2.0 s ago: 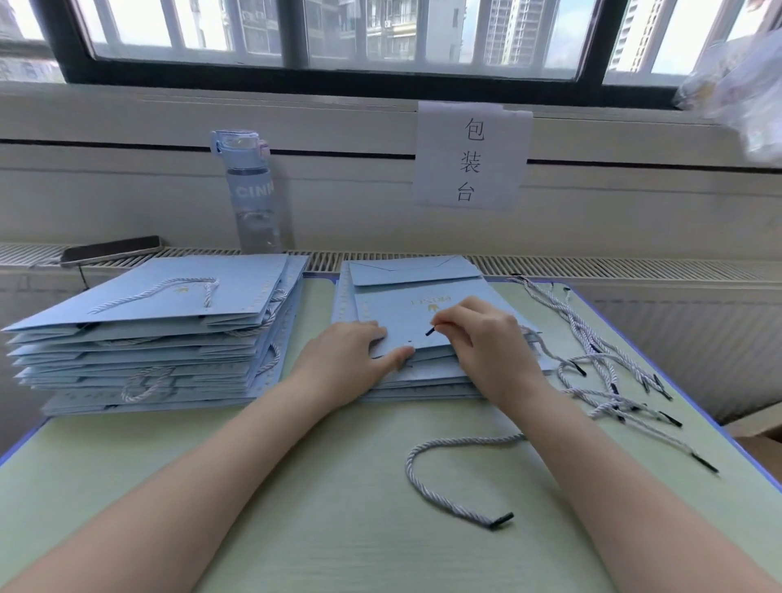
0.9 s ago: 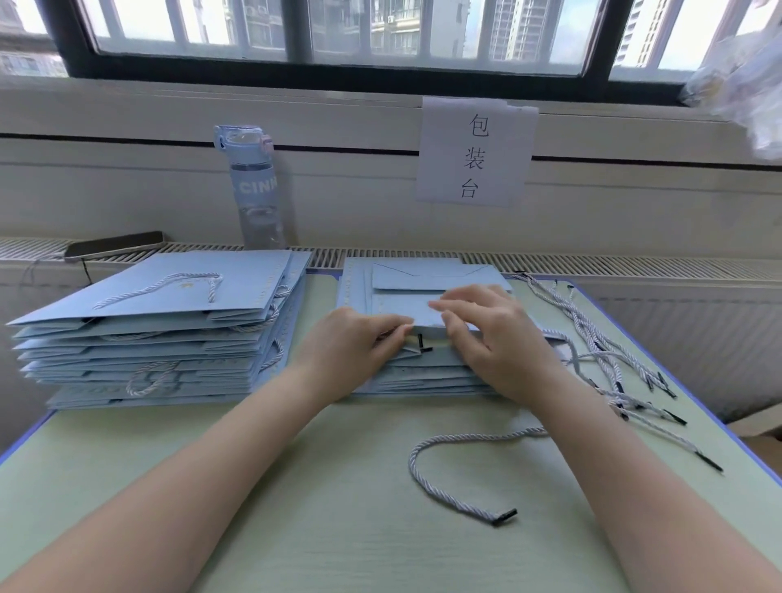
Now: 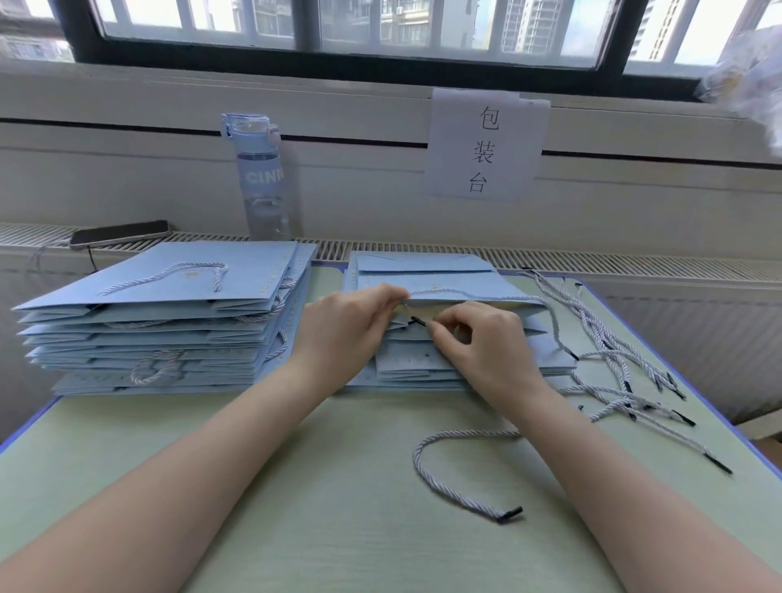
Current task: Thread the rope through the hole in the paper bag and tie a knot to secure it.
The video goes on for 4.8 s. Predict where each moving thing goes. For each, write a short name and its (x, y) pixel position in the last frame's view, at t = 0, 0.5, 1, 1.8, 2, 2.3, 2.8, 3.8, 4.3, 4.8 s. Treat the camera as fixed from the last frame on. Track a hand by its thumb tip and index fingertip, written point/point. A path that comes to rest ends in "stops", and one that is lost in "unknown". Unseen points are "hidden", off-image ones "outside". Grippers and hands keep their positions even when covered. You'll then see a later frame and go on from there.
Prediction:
light blue paper bag: (434, 285) (427, 286) (420, 282) (401, 287) (401, 287) (401, 287) (401, 287) (401, 297) (401, 288) (399, 280)
twisted white rope with black tips: (495, 298) (451, 313) (481, 287) (433, 303) (424, 292) (402, 276) (416, 307) (422, 316) (443, 324) (444, 314)
left hand: (396, 298)/(403, 294) (349, 302)/(377, 292) (322, 298)/(348, 277) (425, 305)/(430, 295) (399, 278)/(404, 269) (355, 258)/(362, 244) (380, 300)/(402, 293) (405, 339)/(404, 348) (406, 313)/(408, 311) (434, 317)/(428, 311)
right hand: (426, 322)/(431, 326) (461, 311)/(463, 323) (511, 280)/(509, 283) (443, 305)/(442, 297) (455, 305)/(447, 297) (473, 305)/(470, 304) (463, 307)/(453, 294) (445, 332)/(448, 328) (450, 316)/(442, 321) (457, 295)/(448, 313)

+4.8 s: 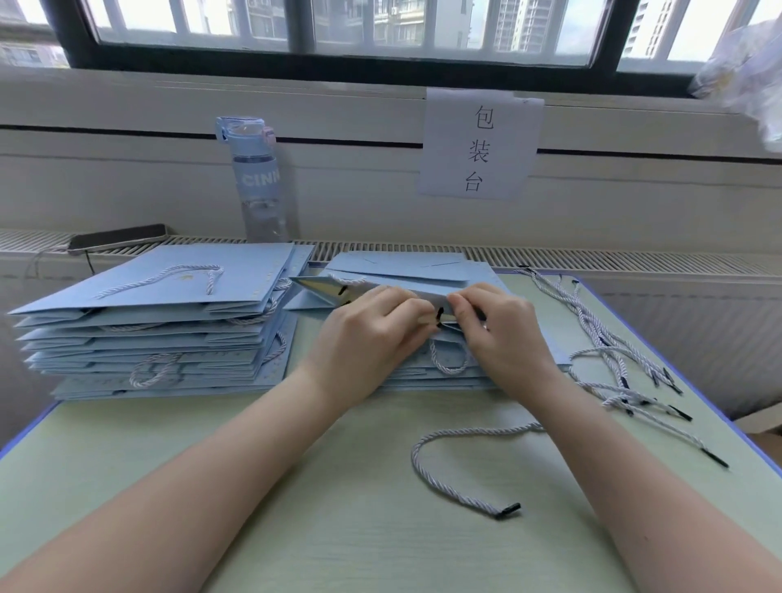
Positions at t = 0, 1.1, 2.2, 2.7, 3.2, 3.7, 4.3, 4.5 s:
light blue paper bag: (393, 280) (406, 293) (411, 300) (416, 294) (418, 294) (419, 285) (433, 224) (431, 247)
twisted white rope with black tips: (440, 313) (443, 279) (391, 319) (404, 314) (406, 299) (403, 285) (468, 280) (455, 284)
left hand: (429, 317)/(424, 311) (405, 308)/(402, 316) (354, 303)/(356, 298) (393, 312)/(391, 325) (402, 317)/(394, 292) (387, 304)/(392, 297) (432, 326)/(412, 246) (443, 334)/(434, 259)
right hand: (452, 294)/(444, 312) (478, 285)/(475, 270) (422, 351)/(416, 333) (454, 321)/(443, 322) (441, 332)/(436, 320) (447, 327)/(449, 309) (522, 247)/(523, 244) (499, 256)/(494, 259)

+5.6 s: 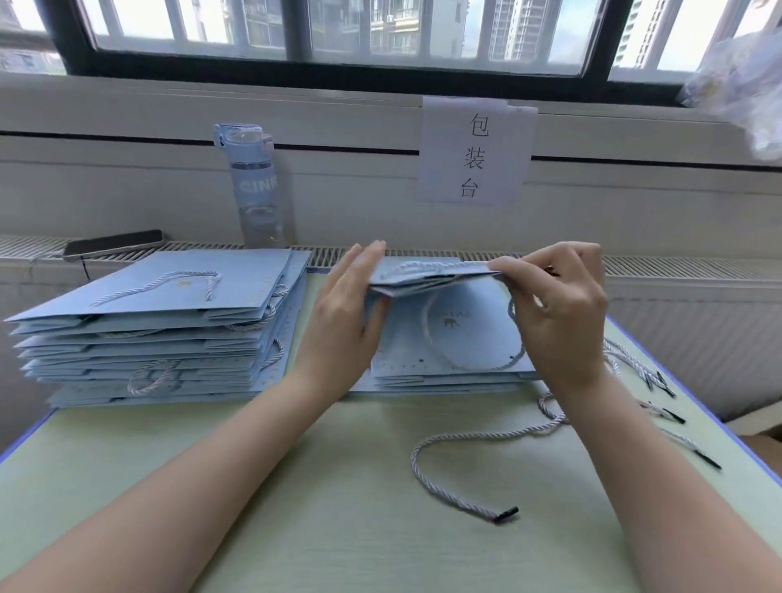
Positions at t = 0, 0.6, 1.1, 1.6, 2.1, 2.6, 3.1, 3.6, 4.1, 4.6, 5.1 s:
light blue paper bag: (437, 271) (413, 296) (311, 204) (176, 272) stops
twisted white rope with black tips: (422, 265) (389, 299) (298, 192) (130, 276) stops
light blue paper bag: (452, 330) (452, 330) (452, 330) (452, 330) (427, 295) (444, 305) (439, 305) (430, 296) (430, 296) (430, 296) (417, 297)
twisted white rope with black tips: hidden hidden hidden hidden hidden hidden (562, 365) (460, 362) (475, 293) (487, 336) (533, 331)
left hand: (380, 293)/(380, 245) (385, 334)/(399, 325) (246, 225)/(284, 223) (136, 324)/(145, 277) (453, 365)/(429, 316) (451, 362)/(421, 328) (435, 359)/(415, 321) (451, 335)/(460, 337) (391, 303)/(408, 284) (422, 321)/(439, 312) (421, 362)/(398, 314)
right hand: (508, 260)/(498, 257) (434, 322)/(437, 320) (362, 250)/(339, 233) (189, 319)/(188, 292) (457, 324)/(450, 310) (539, 314)/(524, 313) (577, 351)/(559, 348) (452, 314)/(448, 307) (542, 290)/(535, 288) (442, 327)/(442, 304) (428, 323)/(418, 324)

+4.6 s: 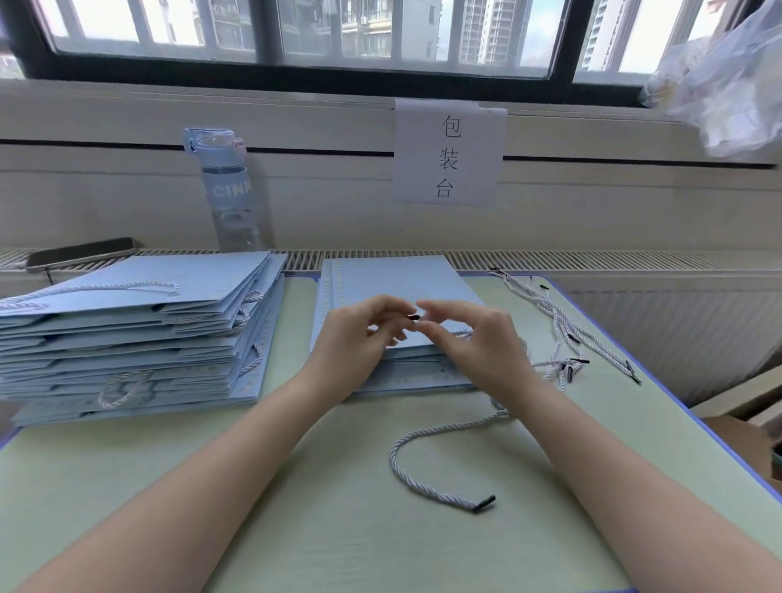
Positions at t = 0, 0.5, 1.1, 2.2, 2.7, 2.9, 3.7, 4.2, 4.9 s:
light blue paper bag: (393, 291) (392, 297) (393, 299) (396, 294) (399, 290) (402, 278) (400, 281) (409, 294) (401, 290)
twisted white rope with black tips: (462, 333) (507, 325) (494, 321) (497, 314) (500, 312) (500, 276) (397, 317) (499, 321) (436, 301)
left hand: (399, 320)/(415, 310) (400, 361)/(377, 314) (378, 344)/(368, 345) (385, 326)/(370, 348) (384, 318)/(377, 334) (354, 277)/(346, 314) (373, 296)/(367, 312) (393, 331)/(385, 338) (340, 300)/(341, 303)
right hand: (418, 325)/(418, 302) (405, 321)/(396, 324) (390, 326)/(379, 330) (410, 337)/(380, 329) (406, 328)/(391, 324) (419, 291)/(408, 282) (403, 319)/(400, 325) (411, 325)/(389, 314) (458, 294)/(455, 293)

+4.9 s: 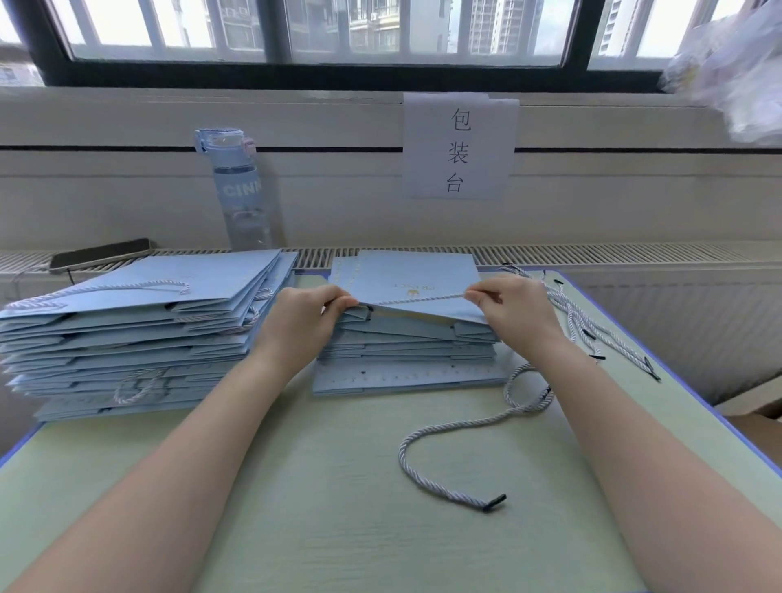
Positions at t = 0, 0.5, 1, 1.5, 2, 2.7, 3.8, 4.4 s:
light blue paper bag: (409, 286) (405, 285) (401, 288) (401, 288) (401, 288) (398, 290) (380, 276) (391, 273)
twisted white rope with black tips: (446, 297) (475, 288) (405, 312) (393, 297) (415, 304) (420, 317) (421, 303) (430, 307)
left hand: (349, 297)/(350, 300) (332, 286)/(335, 298) (391, 299)/(394, 279) (358, 298)/(354, 297) (359, 307)/(386, 299) (398, 320)/(399, 320) (424, 313)/(412, 309) (405, 308)/(390, 286)
right hand: (468, 289)/(465, 289) (539, 269)/(533, 268) (425, 303)/(414, 294) (459, 296)/(456, 298) (448, 308)/(443, 306) (445, 316)/(445, 321) (430, 288)/(428, 295) (440, 287)/(432, 286)

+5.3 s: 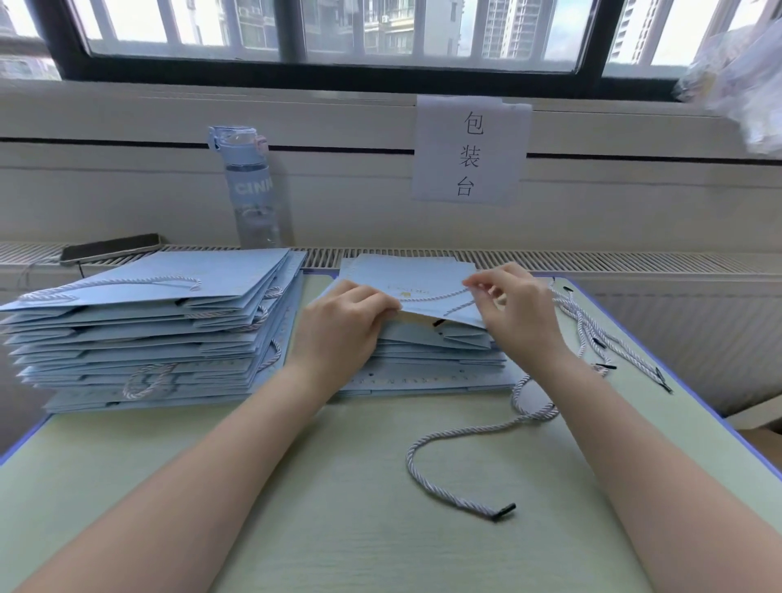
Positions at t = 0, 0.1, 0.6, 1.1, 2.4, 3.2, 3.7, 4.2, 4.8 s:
light blue paper bag: (406, 290) (405, 289) (415, 276) (410, 247) (411, 298) (416, 292) stops
twisted white rope with black tips: (434, 297) (430, 297) (418, 284) (403, 255) hidden hidden hidden hidden hidden
twisted white rope with black tips: hidden hidden hidden hidden (526, 386) (526, 386) (496, 318) (469, 273) (453, 312)
left hand: (389, 304)/(394, 309) (391, 307)/(394, 312) (406, 318)/(399, 302) (382, 292)/(382, 282) (412, 343)/(399, 318) (400, 326)/(396, 317) (414, 332)/(410, 309) (405, 298)/(410, 308) (404, 299)/(402, 308)
right hand: (474, 286)/(464, 278) (465, 287)/(457, 275) (441, 300)/(439, 296) (445, 276)/(476, 255) (434, 350)/(431, 335) (544, 379)/(530, 355) (488, 280)/(491, 277) (509, 261)/(514, 258) (446, 300)/(441, 276)

